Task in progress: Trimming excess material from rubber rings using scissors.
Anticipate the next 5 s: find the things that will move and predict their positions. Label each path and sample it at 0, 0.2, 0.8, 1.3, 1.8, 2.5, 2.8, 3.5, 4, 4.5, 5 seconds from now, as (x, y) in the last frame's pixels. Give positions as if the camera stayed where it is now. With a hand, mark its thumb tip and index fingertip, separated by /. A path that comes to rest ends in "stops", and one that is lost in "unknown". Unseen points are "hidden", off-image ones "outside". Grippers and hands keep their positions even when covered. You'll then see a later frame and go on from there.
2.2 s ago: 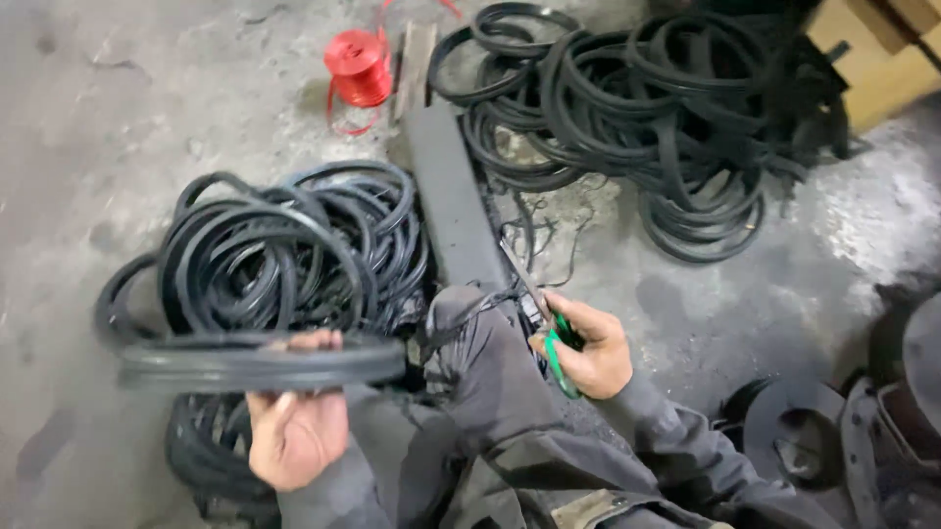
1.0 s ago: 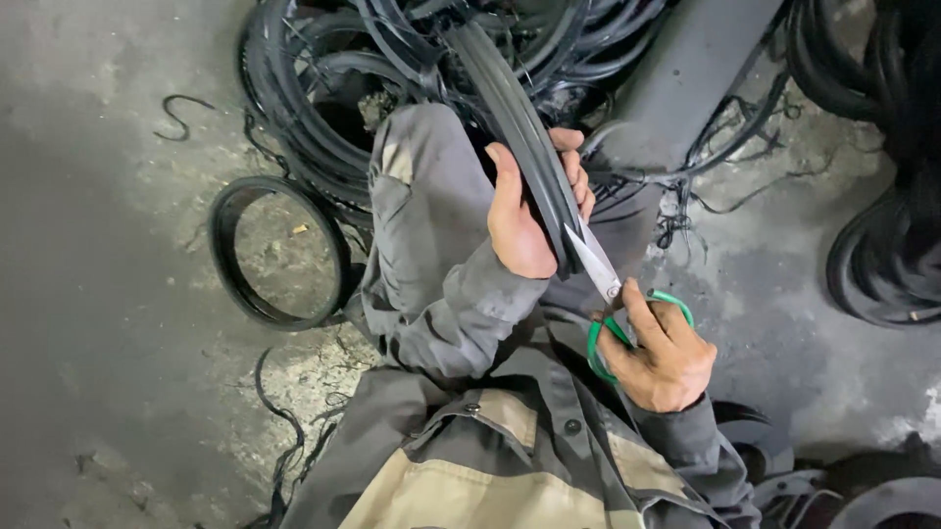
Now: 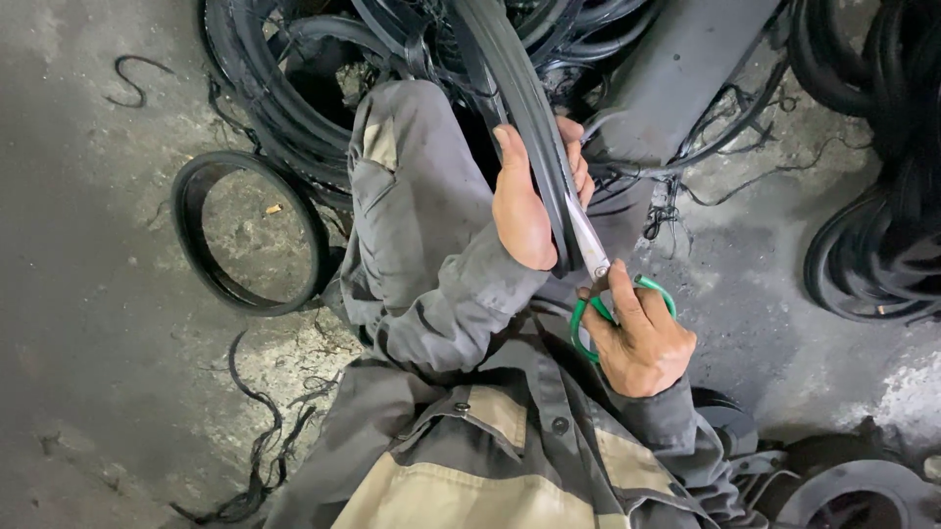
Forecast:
black grooved rubber ring: (525, 118) (524, 120) (526, 125) (531, 133) (507, 148) (502, 147) (509, 145) (513, 148) (523, 156) (537, 166) (519, 170)
green-handled scissors: (601, 273) (600, 268) (600, 255) (605, 236) (575, 261) (596, 280) (599, 278) (598, 267) (601, 256) (604, 245) (611, 275)
left hand: (493, 126)/(576, 132) (493, 131)/(573, 137) (501, 147)/(574, 152) (519, 163)/(581, 171) (447, 98)/(525, 90) (448, 110)/(523, 110) (461, 115)/(534, 116) (476, 136)/(547, 137) (495, 163)/(561, 162) (516, 204)/(575, 205) (444, 105)/(536, 98)
right hand: (597, 309)/(593, 290) (589, 304)/(613, 263) (589, 297)/(613, 248) (599, 276)/(619, 226) (561, 288)/(579, 237) (590, 318)/(592, 307) (594, 321)/(602, 286) (589, 311)/(613, 259) (594, 297)/(616, 246) (592, 290)/(603, 247) (587, 308)/(611, 259)

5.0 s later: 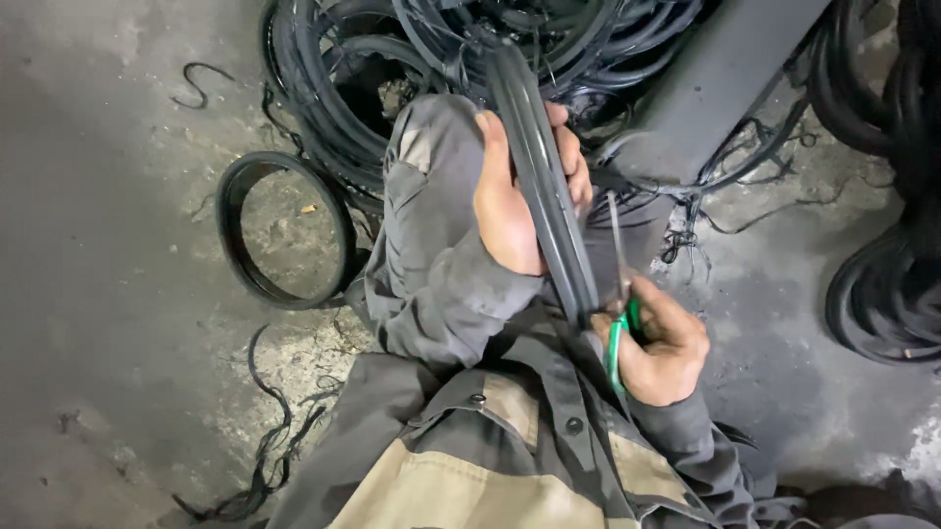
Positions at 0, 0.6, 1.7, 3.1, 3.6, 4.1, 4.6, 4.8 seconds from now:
black grooved rubber ring: (541, 182) (518, 155) (526, 155) (512, 156) stops
green-handled scissors: (623, 291) (598, 288) (600, 280) (610, 295) (590, 281) stops
left hand: (477, 118)/(561, 116) (462, 124)/(533, 115) (486, 149)/(554, 145) (448, 109)/(530, 109) (456, 125)/(528, 127) (462, 129)/(531, 128) (469, 135)/(534, 136) (467, 133)/(535, 135)
right hand: (598, 322)/(624, 275) (592, 320)/(591, 315) (593, 319)/(614, 270) (600, 324)/(631, 276) (584, 319)/(608, 272) (589, 316)/(606, 272) (584, 312)/(610, 265) (583, 312)/(610, 265)

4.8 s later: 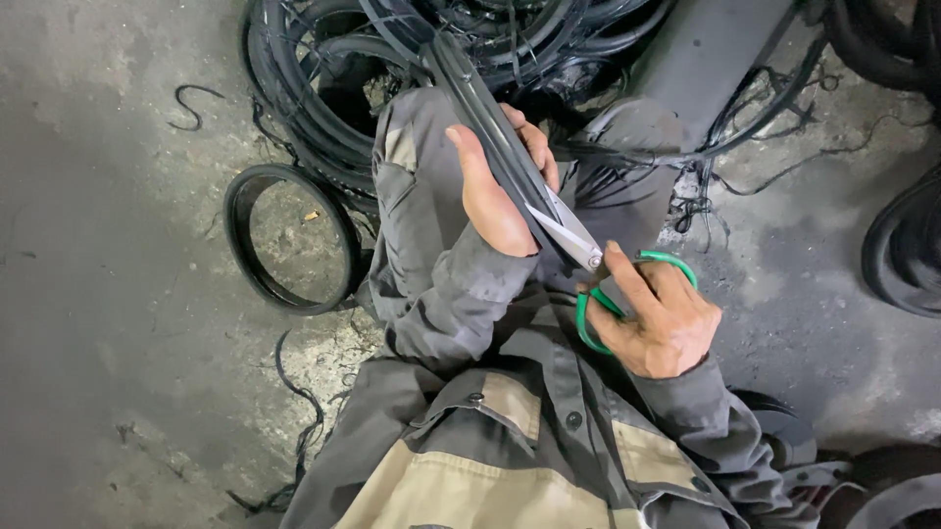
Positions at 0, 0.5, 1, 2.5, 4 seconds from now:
black grooved rubber ring: (496, 150) (497, 145) (503, 144) (521, 156) (508, 151)
left hand: (443, 129)/(516, 120) (445, 129)/(520, 122) (455, 137)/(528, 125) (489, 158)/(538, 114) (471, 151)/(550, 164)

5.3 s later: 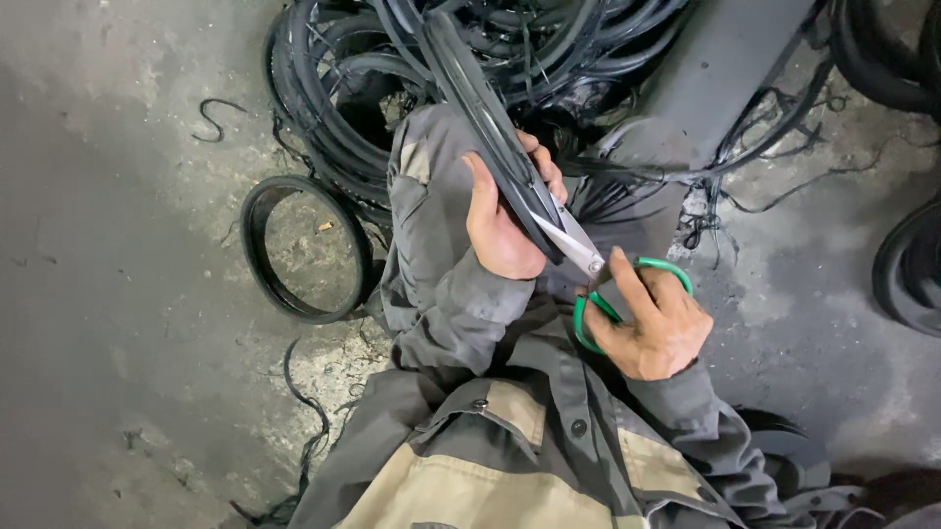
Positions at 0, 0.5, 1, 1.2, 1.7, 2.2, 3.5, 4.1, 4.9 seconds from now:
black grooved rubber ring: (493, 135) (495, 135) (502, 136) (501, 136) (513, 144) (508, 146) (512, 153) (514, 155) (506, 161)
green-handled scissors: (595, 267) (592, 264) (591, 259) (589, 258) (590, 252) (591, 251) (585, 250) (585, 231) (673, 230)
left hand: (462, 158)/(530, 143) (468, 160)/(533, 150) (479, 165)/(542, 157) (477, 165)/(541, 157) (495, 177)/(556, 173) (486, 178)/(543, 173) (472, 149)/(540, 144) (486, 157)/(547, 154) (442, 123)/(506, 120)
right hand: (589, 300)/(614, 253) (582, 304)/(605, 252) (580, 300)/(607, 249) (580, 301)/(606, 248) (580, 296)/(606, 239) (585, 293)/(608, 241) (577, 294)/(600, 238) (581, 273)/(602, 215) (652, 250)/(691, 216)

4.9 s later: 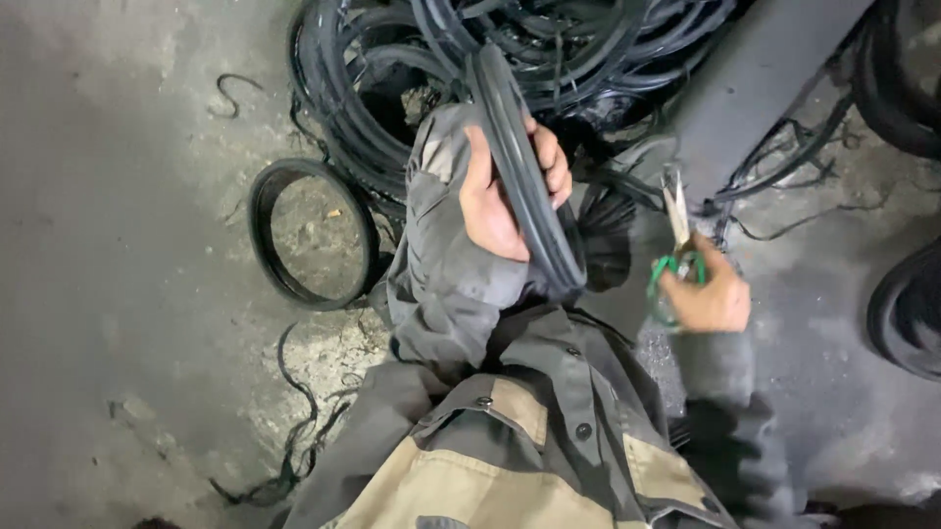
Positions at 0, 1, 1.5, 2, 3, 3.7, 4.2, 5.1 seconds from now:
green-handled scissors: (681, 247) (609, 281) (604, 276) (650, 265) (616, 266) (614, 273) (604, 257) (608, 260)
left hand: (464, 129)/(528, 129) (463, 141)/(523, 94) (464, 141)/(523, 96) (459, 126)/(516, 85) (474, 126)/(536, 97) (461, 119)/(524, 95) stops
right hand: (660, 265)/(699, 233) (601, 318)/(625, 269) (602, 316)/(620, 266) (630, 285)/(668, 241) (608, 302)/(629, 253) (606, 301)/(630, 258) (592, 284)/(603, 260) (596, 292)/(615, 255)

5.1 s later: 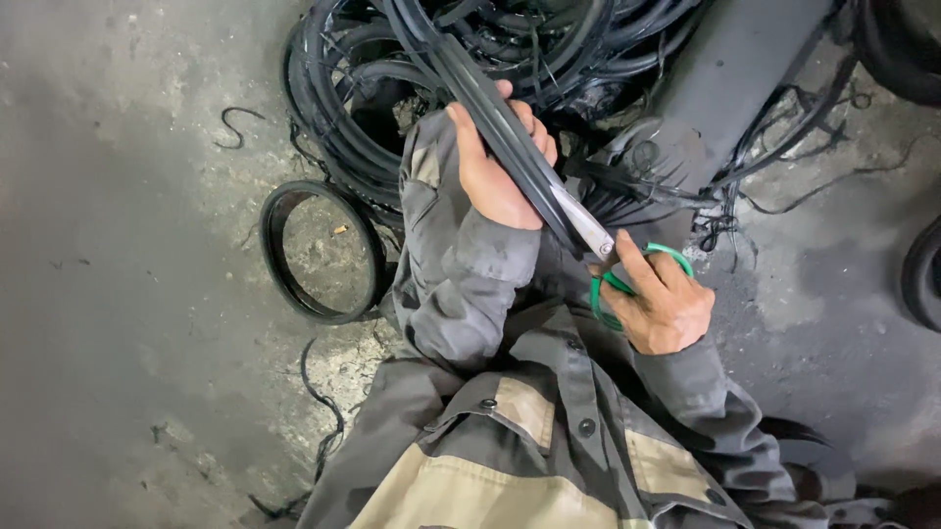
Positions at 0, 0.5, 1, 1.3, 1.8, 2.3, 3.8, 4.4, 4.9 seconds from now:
black grooved rubber ring: (509, 144) (495, 141) (506, 158) (508, 156) (513, 158) (520, 163) (510, 149) (525, 143) (531, 142)
green-handled scissors: (607, 248) (627, 274) (612, 273) (601, 268) (623, 250) (614, 268) (629, 267) (626, 279) (618, 270)
left hand: (446, 112)/(505, 87) (409, 64)/(479, 52) (431, 118)/(507, 97) (444, 126)/(517, 112) (446, 127)/(518, 112) (472, 143)/(541, 128) (428, 124)/(508, 81) (460, 127)/(531, 85) (467, 122)/(538, 97)
right hand: (597, 281)/(613, 243) (618, 286)/(607, 294) (607, 302)/(627, 256) (601, 304)/(600, 289) (603, 274)/(641, 227) (611, 298)/(631, 250) (611, 288)/(644, 241) (618, 303)/(642, 262) (607, 297)/(635, 256)

